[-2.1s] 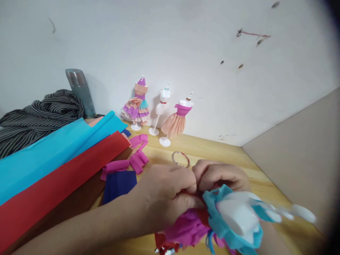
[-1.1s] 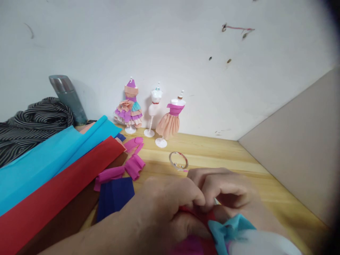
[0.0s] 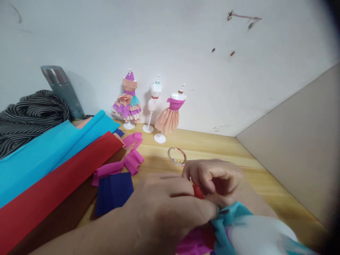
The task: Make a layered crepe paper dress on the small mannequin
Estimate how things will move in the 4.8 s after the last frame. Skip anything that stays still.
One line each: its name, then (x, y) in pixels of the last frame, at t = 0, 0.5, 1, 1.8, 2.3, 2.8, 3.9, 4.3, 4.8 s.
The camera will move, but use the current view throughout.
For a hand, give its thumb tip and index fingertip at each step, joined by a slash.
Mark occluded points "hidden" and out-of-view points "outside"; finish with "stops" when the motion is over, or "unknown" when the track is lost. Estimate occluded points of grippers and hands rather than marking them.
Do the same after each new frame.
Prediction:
small mannequin in a pink layered paper dress with a turquoise top and red sash: (219, 234) (217, 228) (197, 205) (232, 222) (226, 214) (231, 219) (226, 220) (223, 218) (220, 213)
left hand: (218, 206)/(213, 217) (204, 202)/(199, 217) (185, 183)/(185, 200) (218, 202)/(217, 221) (207, 195)/(209, 216) (215, 203)/(218, 228) (213, 204)/(219, 229) (212, 202)/(214, 226) (208, 200)/(211, 220)
right hand: (208, 205)/(220, 197) (198, 195)/(216, 192) (268, 159)/(267, 154) (259, 175)/(242, 165) (254, 214)/(259, 223) (250, 206)/(250, 217) (244, 209)/(241, 212) (242, 202)/(239, 206) (239, 203)/(236, 198)

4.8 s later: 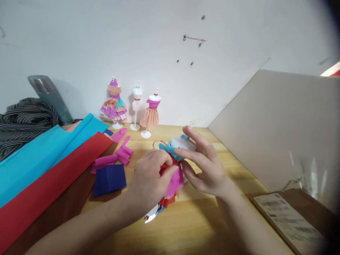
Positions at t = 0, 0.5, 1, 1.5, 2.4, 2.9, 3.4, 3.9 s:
small mannequin in a pink layered paper dress with a turquoise top and red sash: (173, 166) (172, 165) (170, 167) (166, 170) (162, 170) (157, 159) stops
left hand: (169, 163)/(168, 171) (168, 163)/(166, 169) (167, 162)/(164, 164) (162, 161)/(159, 166) (157, 157)/(155, 160) (147, 142)/(143, 149) (149, 149)/(149, 150) (155, 149)/(153, 150)
right hand: (186, 161)/(174, 152) (182, 160)/(178, 148) (181, 161)/(180, 147) (175, 160)/(186, 142) (168, 157)/(166, 136) (171, 152)/(165, 126) (173, 152)/(162, 129) (171, 151)/(160, 132)

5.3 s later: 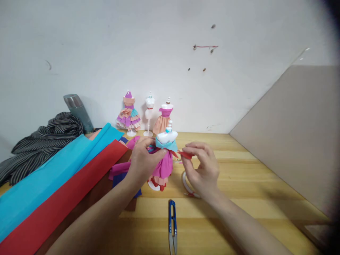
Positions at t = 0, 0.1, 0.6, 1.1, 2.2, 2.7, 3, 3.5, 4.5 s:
left hand: (163, 149)/(162, 146) (163, 148)/(162, 146) (164, 149)/(161, 146) (166, 151)/(163, 146) (168, 154)/(165, 148) (168, 155)/(165, 148) (169, 157)/(166, 148) (170, 158)/(167, 150) (168, 154)/(168, 149)
right hand: (185, 154)/(182, 150) (191, 153)/(190, 149) (176, 161)/(179, 152) (177, 157)/(181, 151) (175, 161)/(175, 158) (178, 160)/(175, 165) (178, 158)/(178, 169) (181, 158)/(184, 171) (181, 158)/(179, 153)

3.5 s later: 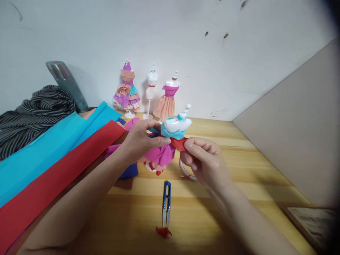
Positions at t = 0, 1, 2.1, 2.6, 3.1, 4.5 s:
left hand: (171, 140)/(168, 132) (169, 137)/(169, 131) (167, 136)/(165, 136) (169, 137)/(166, 138) (169, 139)/(169, 137) (176, 141)/(171, 139)
right hand: (185, 142)/(186, 155) (183, 141)/(182, 136) (184, 149)/(178, 144) (184, 147)/(178, 145) (184, 149)/(180, 144) (176, 152)/(170, 143)

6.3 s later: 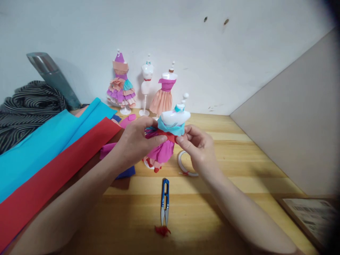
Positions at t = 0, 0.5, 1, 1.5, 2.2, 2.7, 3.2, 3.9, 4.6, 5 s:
small mannequin in a pink layered paper dress with a turquoise top and red sash: (167, 140) (167, 141) (163, 133) (159, 131) (159, 133) (159, 133) (156, 133) (148, 133) (147, 132) (157, 136)
left hand: (167, 137)/(166, 131) (168, 136)/(167, 134) (162, 126)/(161, 125) (155, 125)/(161, 117) (158, 127)/(163, 119) (157, 130)/(159, 117) (143, 117)/(143, 118) (147, 119)/(156, 122) (137, 111)/(141, 113) (143, 112)/(149, 111)
right hand: (176, 137)/(178, 137) (170, 139)/(174, 138) (188, 155)/(186, 155) (183, 145)/(182, 147) (183, 153)/(182, 159) (177, 156)/(178, 162) (186, 135)/(182, 129) (149, 90)/(160, 104) (158, 89)/(158, 99) (164, 87)/(157, 100)

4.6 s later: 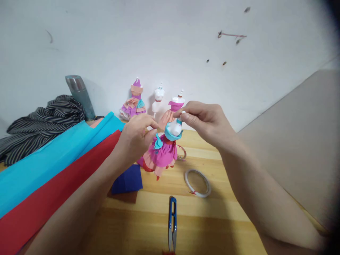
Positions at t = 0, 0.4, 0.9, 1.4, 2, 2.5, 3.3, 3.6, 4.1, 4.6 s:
small mannequin in a pink layered paper dress with a turquoise top and red sash: (166, 147) (175, 152) (187, 159) (194, 164) (188, 164) (190, 168) (194, 170) (195, 171) (193, 167) (191, 164)
left hand: (155, 128)/(158, 130) (161, 130)/(165, 129) (184, 132)/(182, 136) (190, 139)/(190, 142) (185, 131)/(186, 133) (186, 133)/(189, 137) (193, 137)/(192, 142) (193, 140)/(193, 142) (191, 139)/(187, 141) (190, 137)/(183, 142)
right hand: (178, 114)/(174, 120) (183, 114)/(174, 122) (196, 126)/(187, 129) (208, 138)/(209, 150) (206, 151)/(205, 150) (203, 156)/(203, 162) (205, 163)/(207, 166) (209, 163)/(211, 171) (208, 170)/(206, 170) (204, 166)/(207, 162)

